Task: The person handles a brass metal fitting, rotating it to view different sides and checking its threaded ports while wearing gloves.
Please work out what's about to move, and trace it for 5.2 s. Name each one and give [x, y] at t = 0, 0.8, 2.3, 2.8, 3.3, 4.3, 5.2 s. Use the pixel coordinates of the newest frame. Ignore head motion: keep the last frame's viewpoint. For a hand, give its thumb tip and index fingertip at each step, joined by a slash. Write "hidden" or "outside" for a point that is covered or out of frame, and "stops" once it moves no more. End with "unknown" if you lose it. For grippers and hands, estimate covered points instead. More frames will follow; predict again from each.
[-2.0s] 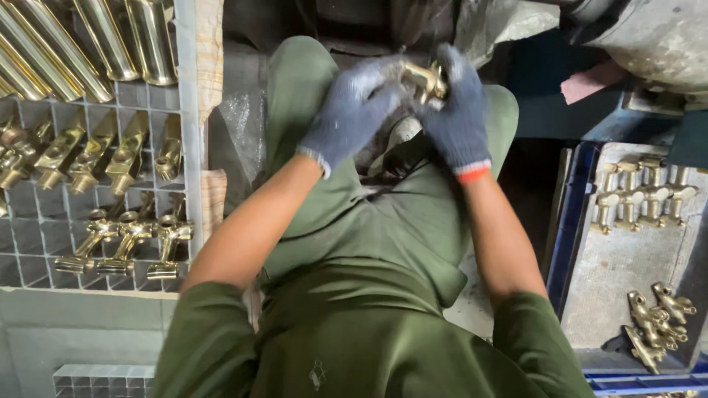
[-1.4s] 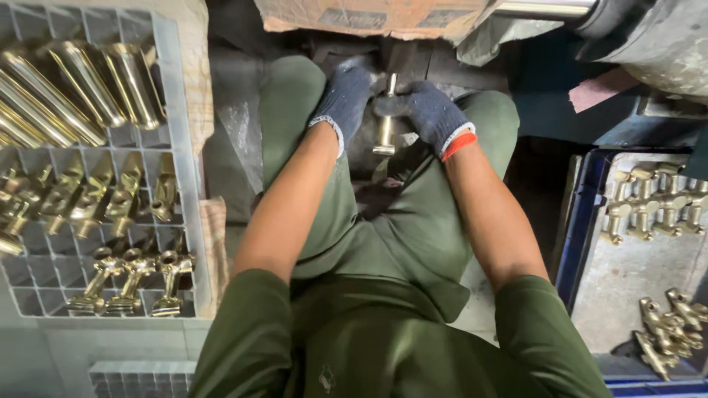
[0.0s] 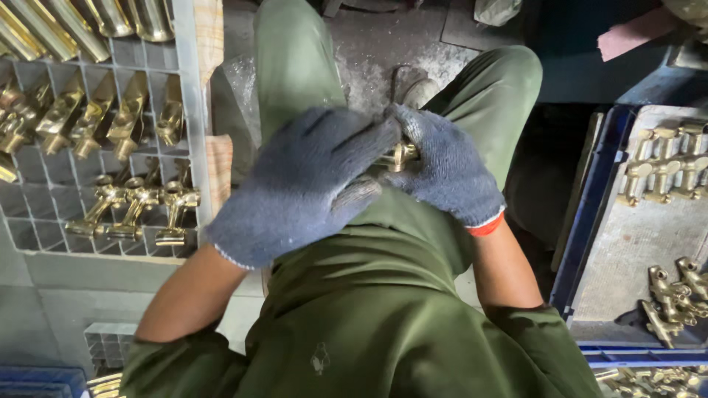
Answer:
cross-shaped brass fitting: [400, 153] [350, 198] [20, 220] [12, 239] [46, 224] hidden hidden
left hand: [378, 197]/[395, 137] [315, 214]/[315, 188] outside [19, 250]/[11, 254] [66, 241]/[57, 246] [29, 187]/outside [459, 177]/[467, 169]
right hand: [375, 184]/[388, 104] [347, 220]/[325, 179] [373, 104]/[376, 95] [371, 110]/[374, 101] [376, 111]/[378, 103] [377, 109]/[381, 99] [567, 163]/[521, 106]

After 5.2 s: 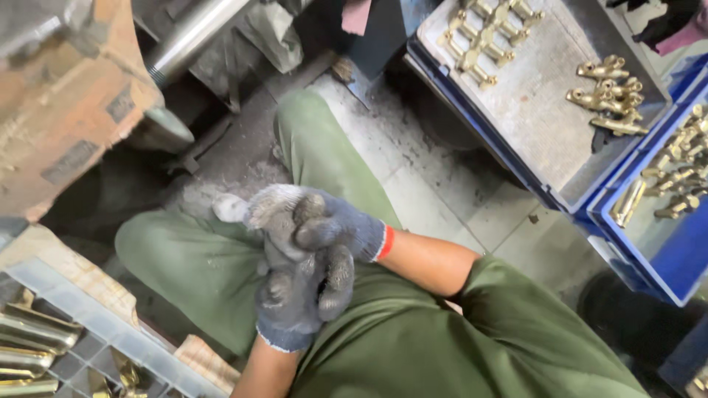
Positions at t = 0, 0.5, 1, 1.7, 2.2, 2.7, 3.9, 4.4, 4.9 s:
cross-shaped brass fitting: [520, 8] [520, 8] [520, 8] [520, 8] hidden hidden [315, 203] [185, 160] [205, 158]
green polishing compound bar: hidden hidden outside [244, 85] hidden hidden hidden hidden hidden
left hand: [310, 253]/[325, 225] [195, 239]/[201, 227] [216, 217]/[222, 200] [263, 206]/[263, 205] [262, 216]/[263, 212] [264, 217]/[265, 212] [253, 219]/[238, 195] [140, 183]/[148, 182] [175, 185]/[129, 175]

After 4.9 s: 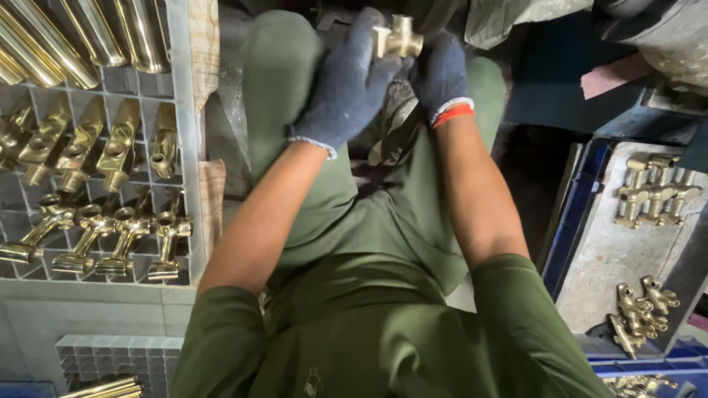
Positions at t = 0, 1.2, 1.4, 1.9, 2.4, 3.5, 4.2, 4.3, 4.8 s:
cross-shaped brass fitting: [398, 41] [434, 42] [441, 36] [434, 80] [433, 38] [408, 57] [408, 30] [406, 25] [402, 108]
left hand: [395, 59]/[375, 6] [380, 15]/[385, 21] [391, 29]/[394, 29] [396, 49]/[409, 56] [413, 38]/[424, 38] [402, 83]/[393, 27] [401, 1]/outside outside [361, 80]/[362, 46]
right hand: [419, 39]/[417, 35] [491, 46]/[491, 32] [477, 46]/[506, 4] [464, 102]/[485, 61] [455, 51]/[475, 3] [401, 70]/[404, 37] [403, 67]/[391, 64] [407, 65]/[395, 65] [454, 142]/[430, 115]

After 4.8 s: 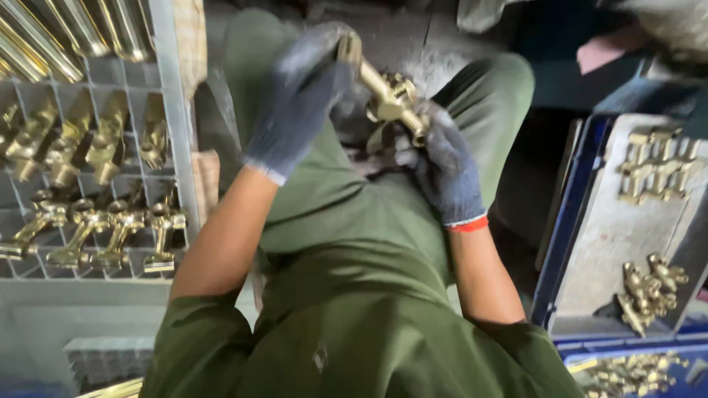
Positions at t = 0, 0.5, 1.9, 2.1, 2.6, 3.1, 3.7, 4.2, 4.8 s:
cross-shaped brass fitting: [389, 97] [400, 157] [399, 116] [386, 151] [398, 166] [418, 44] [406, 42] [399, 148] [395, 130]
left hand: [348, 65]/[349, 34] [348, 161]/[336, 110] [346, 114]/[357, 94] [331, 137]/[344, 105] [333, 160]/[346, 134] [359, 52]/[360, 43] [350, 47]/[352, 43] [390, 138]/[386, 96] [340, 119]/[340, 89]
right hand: [439, 129]/[417, 106] [479, 168]/[435, 136] [465, 122]/[455, 100] [455, 181]/[457, 135] [489, 185]/[448, 155] [480, 24]/[449, 48] [463, 25]/[434, 52] [456, 136]/[482, 82] [462, 150]/[447, 129]

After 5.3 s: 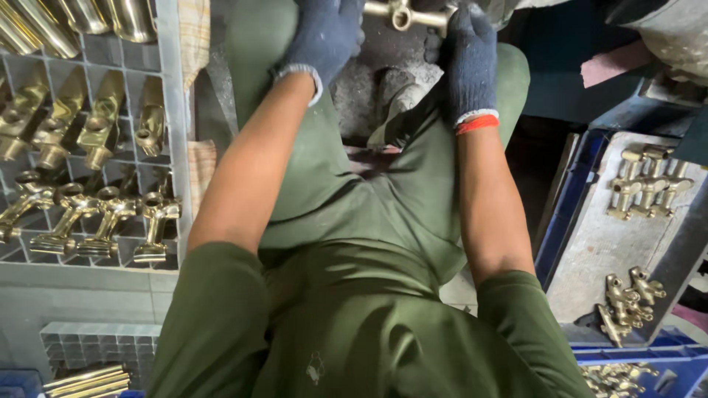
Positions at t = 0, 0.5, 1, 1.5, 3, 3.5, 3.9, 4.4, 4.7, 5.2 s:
cross-shaped brass fitting: [400, 13] [409, 14] [409, 35] [436, 33] [418, 106] [408, 178] [427, 196] [434, 203] [424, 194] [421, 184]
left hand: outside [413, 28]/outside outside/[388, 9] outside/[398, 14] [371, 140]/[370, 129] [348, 189]/[345, 133] [385, 253]/[384, 190] [424, 291]/[427, 216] [414, 263]/[402, 183] [416, 226]/[399, 144]
right hand: [459, 11]/[444, 13] [408, 33]/[395, 34] [420, 72]/[409, 75] [476, 30]/[467, 29] [488, 94]/[476, 77] [497, 231]/[513, 169] [480, 199]/[485, 149] [456, 185]/[457, 145] [453, 190]/[448, 149] [480, 199]/[452, 160]

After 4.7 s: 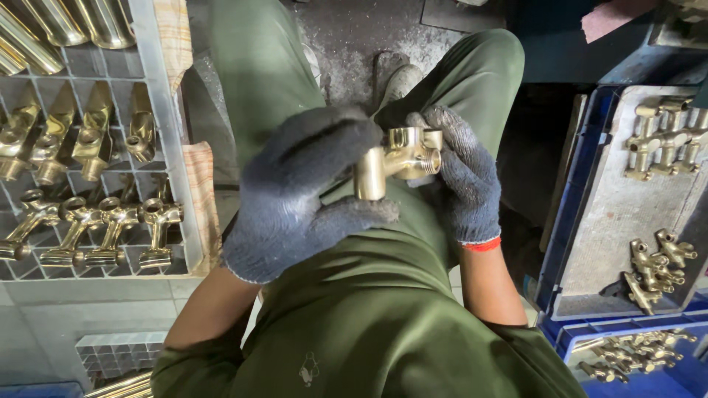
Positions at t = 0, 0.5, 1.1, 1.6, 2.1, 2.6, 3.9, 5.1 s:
cross-shaped brass fitting: [407, 155] [404, 146] [420, 33] [405, 9] [394, 38] [398, 16] [395, 141] [426, 70]
left hand: [395, 219]/[373, 136] [395, 182]/[368, 98] [384, 13]/[375, 10] [354, 12]/[360, 15] [342, 14]/[357, 36] outside [387, 185]/[370, 115] [374, 34]/[378, 38]
right hand: [441, 153]/[436, 114] [470, 159]/[442, 125] [474, 30]/[446, 31] [465, 8]/[449, 18] [452, 40]/[446, 33] outside/[440, 7] [463, 140]/[442, 93] [492, 92]/[471, 65]

